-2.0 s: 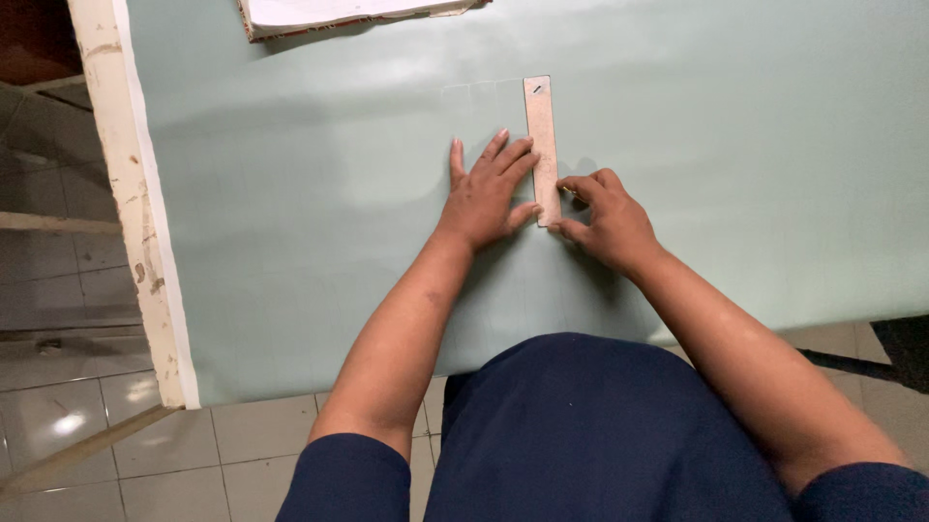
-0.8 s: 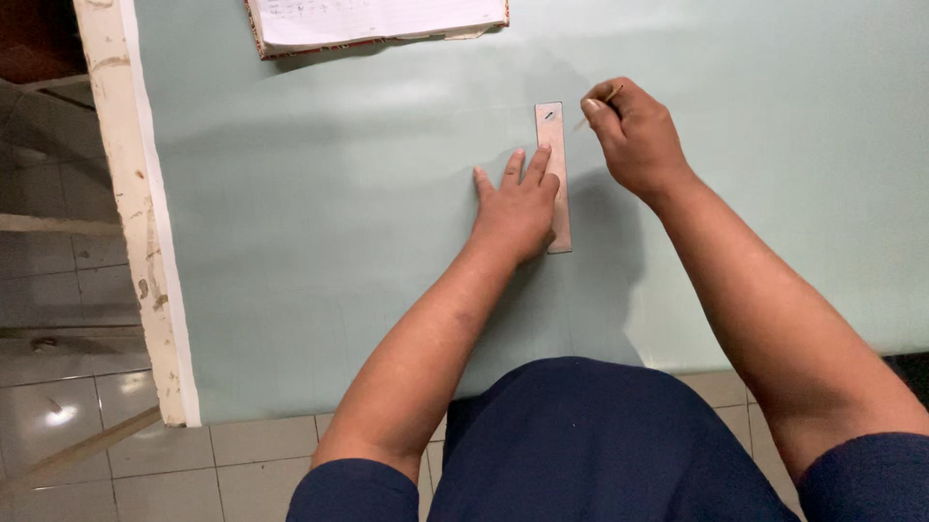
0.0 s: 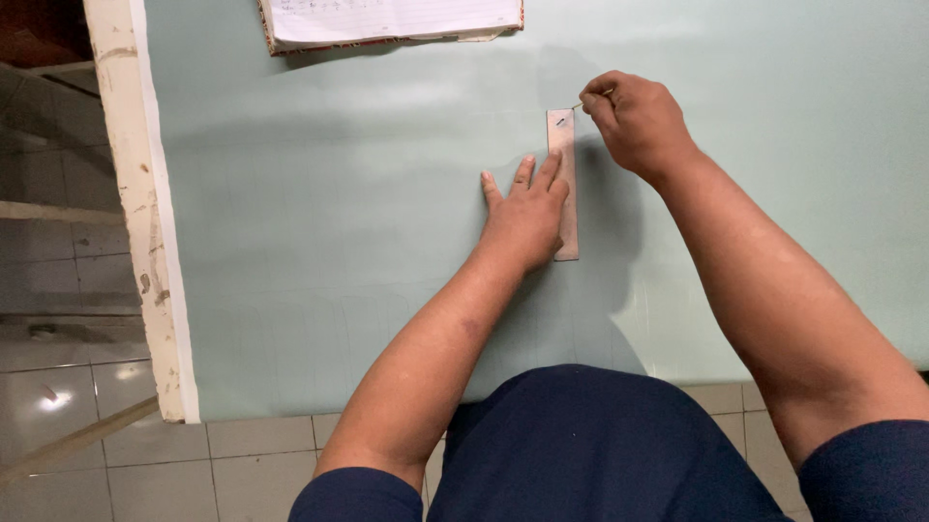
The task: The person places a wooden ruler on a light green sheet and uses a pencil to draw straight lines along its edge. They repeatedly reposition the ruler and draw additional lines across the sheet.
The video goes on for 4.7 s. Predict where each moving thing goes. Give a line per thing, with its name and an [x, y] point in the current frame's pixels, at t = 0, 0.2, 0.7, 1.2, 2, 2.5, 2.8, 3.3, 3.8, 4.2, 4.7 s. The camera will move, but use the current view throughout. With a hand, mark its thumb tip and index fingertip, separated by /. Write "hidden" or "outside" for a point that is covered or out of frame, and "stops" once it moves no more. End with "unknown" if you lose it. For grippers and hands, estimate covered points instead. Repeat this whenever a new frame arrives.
short wooden ruler: [563, 184] [563, 183] [565, 181] [564, 181] [562, 179] [570, 182] [589, 179] [587, 182] stops
thin gold pencil: [595, 99] [598, 100] [604, 239] [606, 259] [613, 217] [621, 237] [617, 233] [611, 235] [613, 237] [612, 238] [643, 142]
left hand: [547, 233]/[559, 185] [545, 234]/[558, 190] [552, 238]/[558, 188] [549, 240]/[555, 189] [547, 220]/[551, 191] [560, 229]/[567, 174] [577, 215]/[587, 174] [561, 200]/[584, 176] [582, 243]/[583, 178] [580, 242]/[579, 179] [576, 245]/[575, 185]
right hand: [571, 84]/[572, 82] [572, 87]/[574, 84] [590, 241]/[588, 235] [598, 265]/[594, 259] [615, 217]/[607, 224] [608, 258]/[610, 226] [599, 257]/[605, 218] [594, 260]/[601, 223] [594, 261]/[601, 223] [593, 260]/[601, 222] [636, 141]/[628, 142]

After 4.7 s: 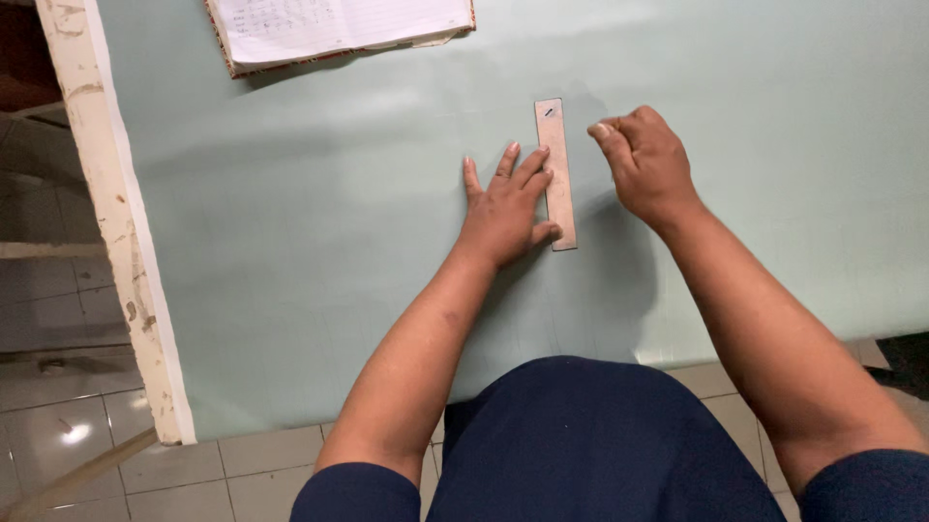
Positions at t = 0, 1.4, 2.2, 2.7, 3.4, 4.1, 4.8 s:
short wooden ruler: [556, 174] [558, 174] [560, 171] [560, 170] [639, 220] [662, 203] [652, 136]
thin gold pencil: [607, 126] [582, 86] [604, 240] [624, 225] [649, 205] [708, 232] [695, 152]
left hand: [555, 235]/[548, 176] [556, 235]/[554, 158] [555, 231]/[555, 155] [557, 229]/[557, 153] [486, 251]/[473, 212] [474, 243]/[461, 210] [234, 197]/[188, 170]
right hand: [599, 127]/[592, 127] [555, 70]/[563, 71] [595, 244]/[595, 241] [578, 236]/[578, 234] [629, 227]/[649, 203] [667, 249]/[696, 245] [662, 168]/[677, 155]

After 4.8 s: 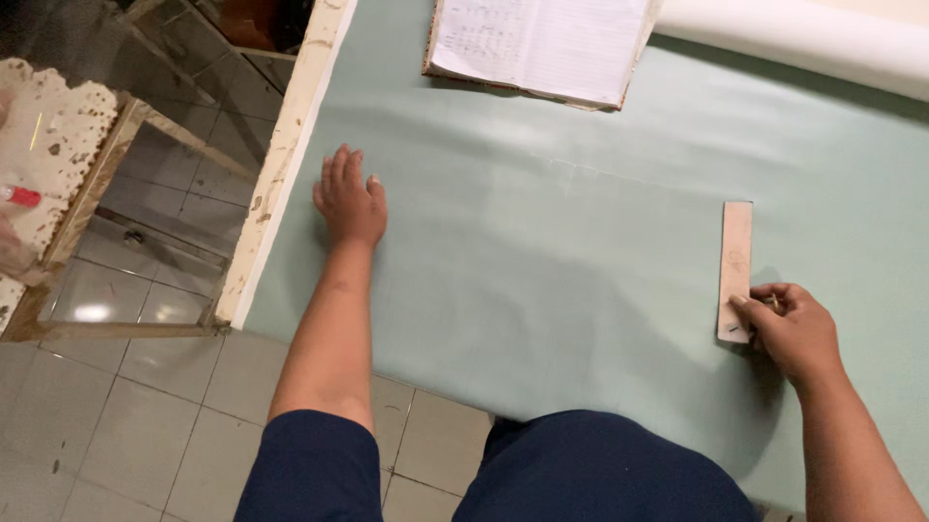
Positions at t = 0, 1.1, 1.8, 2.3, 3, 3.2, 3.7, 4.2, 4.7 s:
short wooden ruler: [736, 271] [734, 277] [733, 277] [732, 278] [728, 280] [726, 280] [681, 274] [652, 263] [652, 262]
thin gold pencil: [772, 302] [773, 312] [774, 315] [771, 316] [766, 317] [764, 320] [710, 308] [672, 293] [674, 299]
left hand: [379, 167]/[359, 135] [428, 189]/[419, 162] [479, 210]/[473, 185] [502, 228]/[499, 202] [582, 264]/[585, 236] [585, 265]/[586, 239] [615, 283]/[628, 255] [637, 292]/[654, 240] [636, 291]/[655, 245]
right hand: [736, 302]/[753, 298] [736, 308]/[750, 306] [734, 306]/[748, 305] [732, 307]/[745, 307] [728, 309]/[742, 309] [726, 311]/[740, 310] [679, 309]/[692, 302] [642, 290]/[661, 285] [640, 308]/[660, 278]

